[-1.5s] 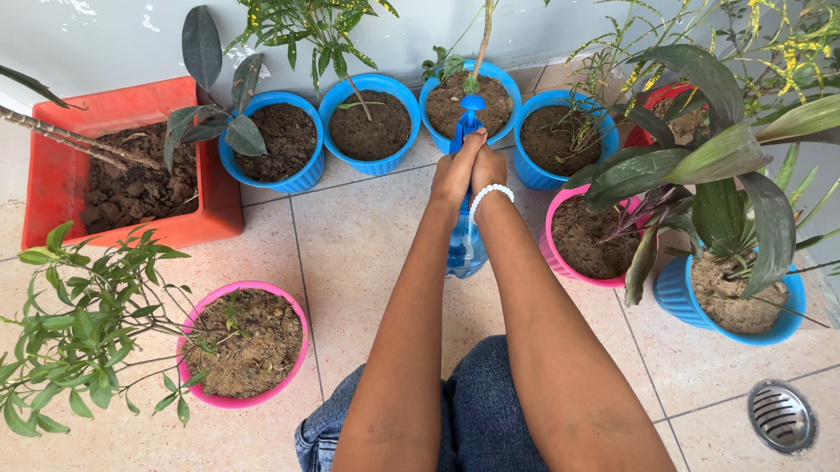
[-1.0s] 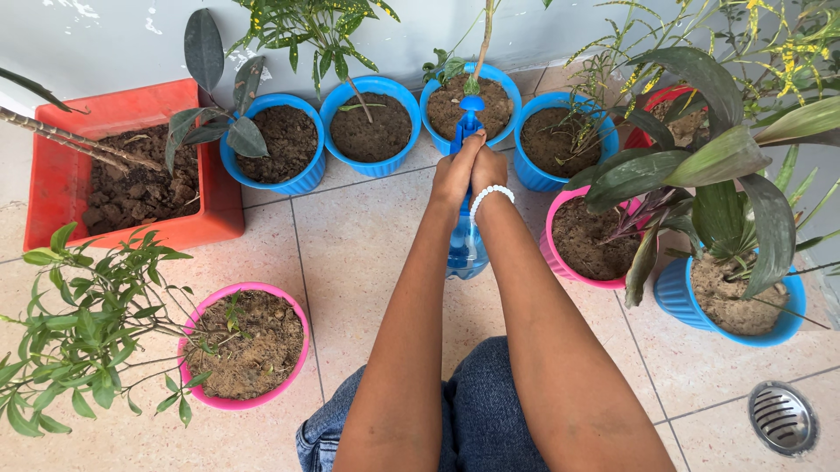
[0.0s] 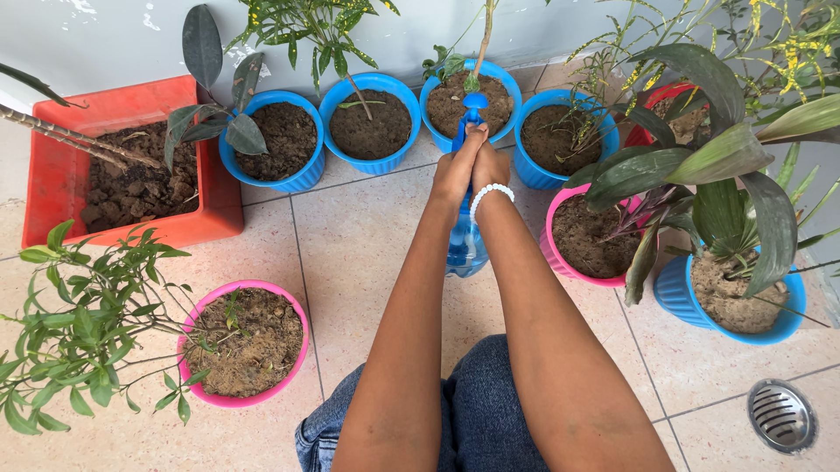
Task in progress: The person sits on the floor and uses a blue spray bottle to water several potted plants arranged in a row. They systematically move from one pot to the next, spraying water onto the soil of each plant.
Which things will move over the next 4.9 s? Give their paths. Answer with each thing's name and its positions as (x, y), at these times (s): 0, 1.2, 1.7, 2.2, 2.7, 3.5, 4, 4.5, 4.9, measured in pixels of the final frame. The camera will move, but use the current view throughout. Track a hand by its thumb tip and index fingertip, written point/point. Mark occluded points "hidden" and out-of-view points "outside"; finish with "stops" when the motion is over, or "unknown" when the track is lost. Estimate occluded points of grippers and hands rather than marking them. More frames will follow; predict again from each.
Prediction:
blue spray bottle: (463, 235) (463, 236) (462, 236) (461, 235) (461, 235) (462, 234) (461, 233) (429, 238) (390, 220)
left hand: (482, 129)/(487, 153) (478, 129)/(482, 154) (479, 131)/(482, 155) (476, 132)/(482, 151) (476, 130)/(480, 153) (476, 128)/(480, 156) (469, 126)/(473, 156) (393, 139)/(409, 160) (391, 136)/(396, 162)
right hand: (472, 127)/(472, 154) (469, 131)/(468, 153) (476, 131)/(468, 153) (469, 134)/(465, 153) (473, 131)/(466, 153) (469, 133)/(467, 153) (459, 133)/(456, 151) (397, 144)/(401, 155) (385, 144)/(387, 155)

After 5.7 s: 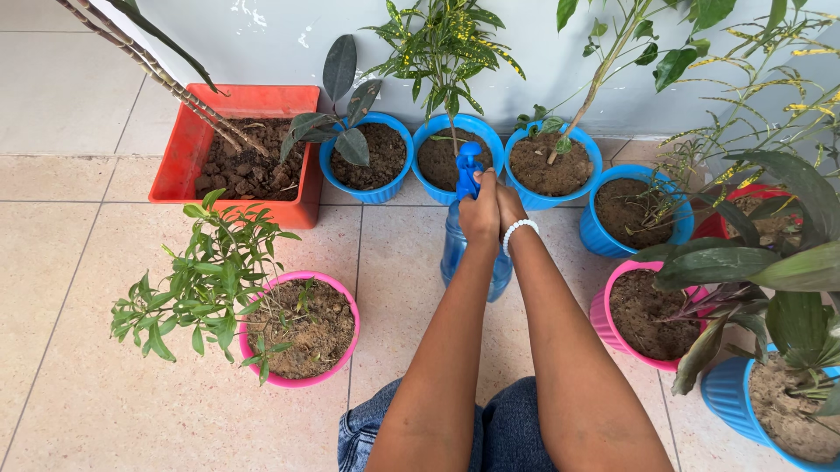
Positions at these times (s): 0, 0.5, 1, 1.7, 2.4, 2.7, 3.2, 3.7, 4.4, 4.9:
blue spray bottle: (462, 243) (459, 242) (467, 255) (568, 290) (571, 288) (569, 289) (567, 285) (569, 280) (561, 280) (557, 280)
left hand: (492, 172)/(486, 189) (492, 172)/(482, 196) (495, 178)/(486, 201) (648, 193)/(653, 213) (657, 199)/(653, 214) (655, 197)/(650, 212) (650, 194)/(643, 213) (648, 191)/(641, 206) (641, 185)/(641, 199) (639, 188)/(638, 204)
right hand: (479, 176)/(478, 191) (479, 176)/(479, 193) (484, 178)/(483, 197) (633, 197)/(609, 226) (645, 205)/(615, 220) (642, 203)/(617, 224) (642, 199)/(612, 216) (636, 195)/(616, 216) (627, 191)/(606, 212) (624, 193)/(598, 214)

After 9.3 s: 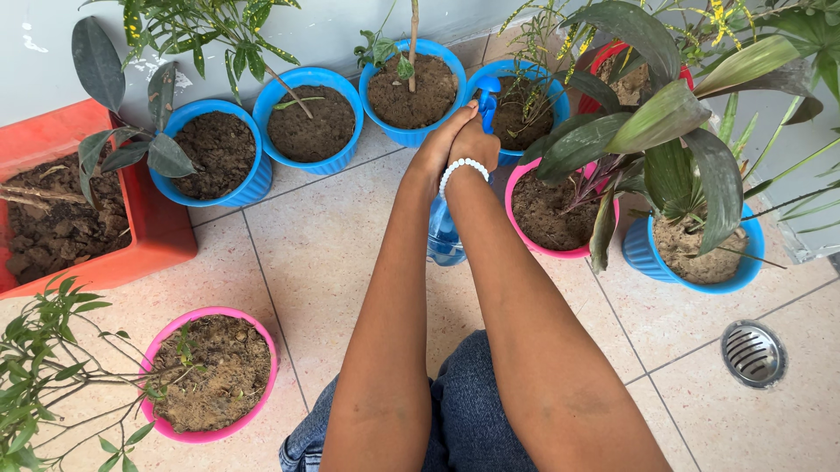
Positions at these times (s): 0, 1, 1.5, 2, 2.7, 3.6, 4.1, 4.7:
left hand: (471, 104)/(484, 118) (460, 110)/(469, 128) (462, 116)/(468, 138) (460, 118)/(466, 141) (464, 115)/(471, 137) (466, 108)/(465, 137) (470, 120)/(463, 143) (467, 116)/(469, 139)

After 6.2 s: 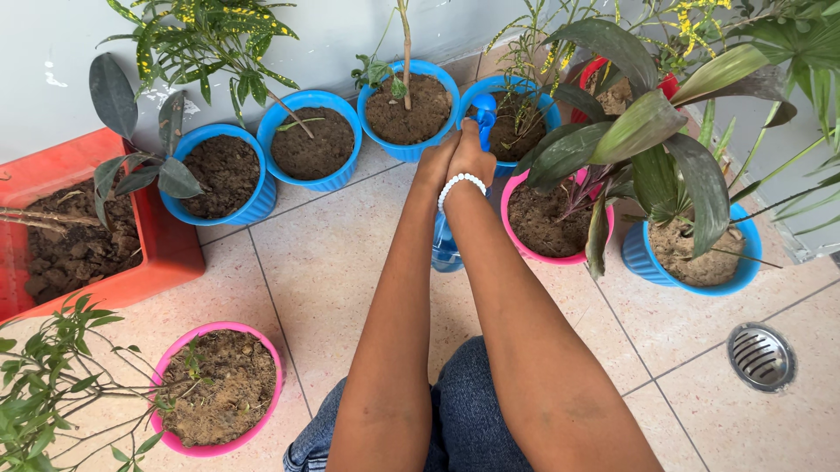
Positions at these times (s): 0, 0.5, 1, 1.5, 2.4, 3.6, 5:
blue spray bottle: (444, 233) (444, 236) (445, 238) (436, 239) (422, 237) stops
left hand: (457, 133)/(466, 151) (459, 134)/(464, 154) (459, 135)/(461, 150) (418, 138)/(426, 160) (395, 139)/(411, 167) (405, 137)/(416, 164) (406, 135)/(419, 157)
right hand: (467, 120)/(461, 151) (464, 124)/(460, 151) (464, 123)/(460, 151) (414, 127)/(421, 149) (393, 129)/(395, 149) (402, 128)/(410, 152) (402, 130)/(413, 152)

